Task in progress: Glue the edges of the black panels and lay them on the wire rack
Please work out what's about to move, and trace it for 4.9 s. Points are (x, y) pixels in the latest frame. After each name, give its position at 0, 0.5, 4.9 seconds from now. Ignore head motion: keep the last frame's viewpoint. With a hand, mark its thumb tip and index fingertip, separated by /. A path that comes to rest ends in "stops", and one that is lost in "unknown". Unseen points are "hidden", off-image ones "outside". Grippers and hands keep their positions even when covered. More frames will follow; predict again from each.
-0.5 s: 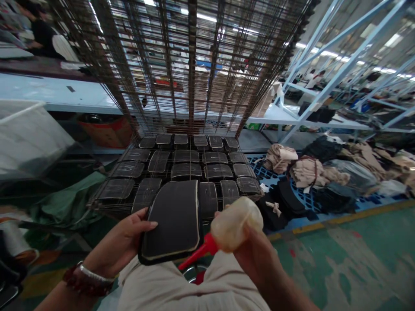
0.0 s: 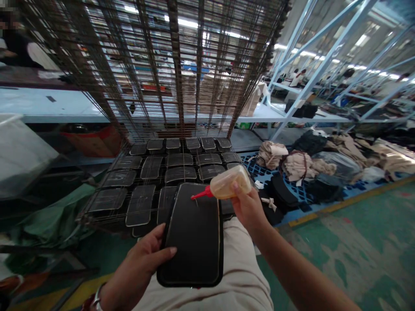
glue squeeze bottle with red nozzle: (228, 184) (237, 188) hidden
black rounded panel: (193, 235) (188, 234) (167, 205)
right hand: (232, 183)/(231, 178) (245, 191)/(241, 177) unknown

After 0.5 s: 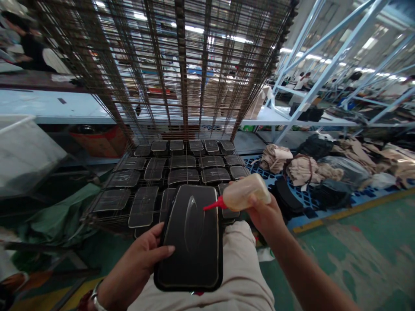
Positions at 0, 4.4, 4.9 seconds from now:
black rounded panel: (191, 238) (170, 207) (170, 207)

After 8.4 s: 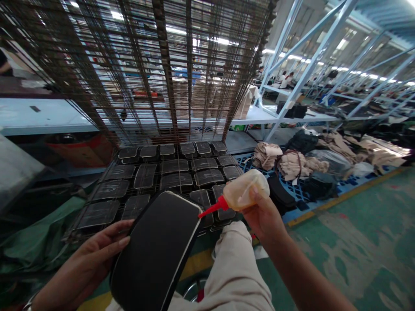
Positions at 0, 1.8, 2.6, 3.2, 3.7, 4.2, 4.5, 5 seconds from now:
glue squeeze bottle with red nozzle: (243, 191) (225, 247) (237, 216) (218, 243) (232, 212) (230, 201) (251, 189) (189, 234)
black rounded panel: (158, 251) hidden (165, 231) (161, 229) (162, 232) (148, 219) (150, 213) (160, 222)
right hand: (252, 185)/(246, 180) (237, 254)/(222, 219) (245, 216)/(242, 196) (229, 247)/(221, 222) (239, 214)/(238, 192) (238, 194)/(232, 192) (260, 187)/(250, 179) (201, 225)/(194, 222)

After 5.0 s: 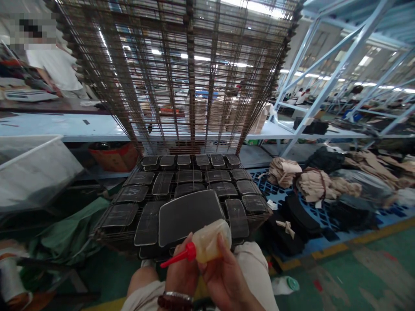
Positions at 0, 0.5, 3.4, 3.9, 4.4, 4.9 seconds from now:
glue squeeze bottle with red nozzle: (207, 243) (234, 239) (261, 212) (261, 211) (258, 224) (257, 241)
black rounded panel: (178, 228) (190, 241) hidden hidden (180, 271) (177, 276)
right hand: (219, 235)/(211, 232) (241, 226)/(227, 227) (272, 207)/(261, 203) (270, 208)/(262, 202) (266, 221)/(257, 208) (268, 242)/(255, 222)

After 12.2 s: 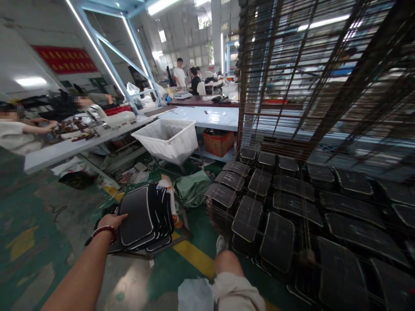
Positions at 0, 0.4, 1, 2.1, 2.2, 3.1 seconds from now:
black rounded panel: (135, 216) hidden hidden outside outside outside

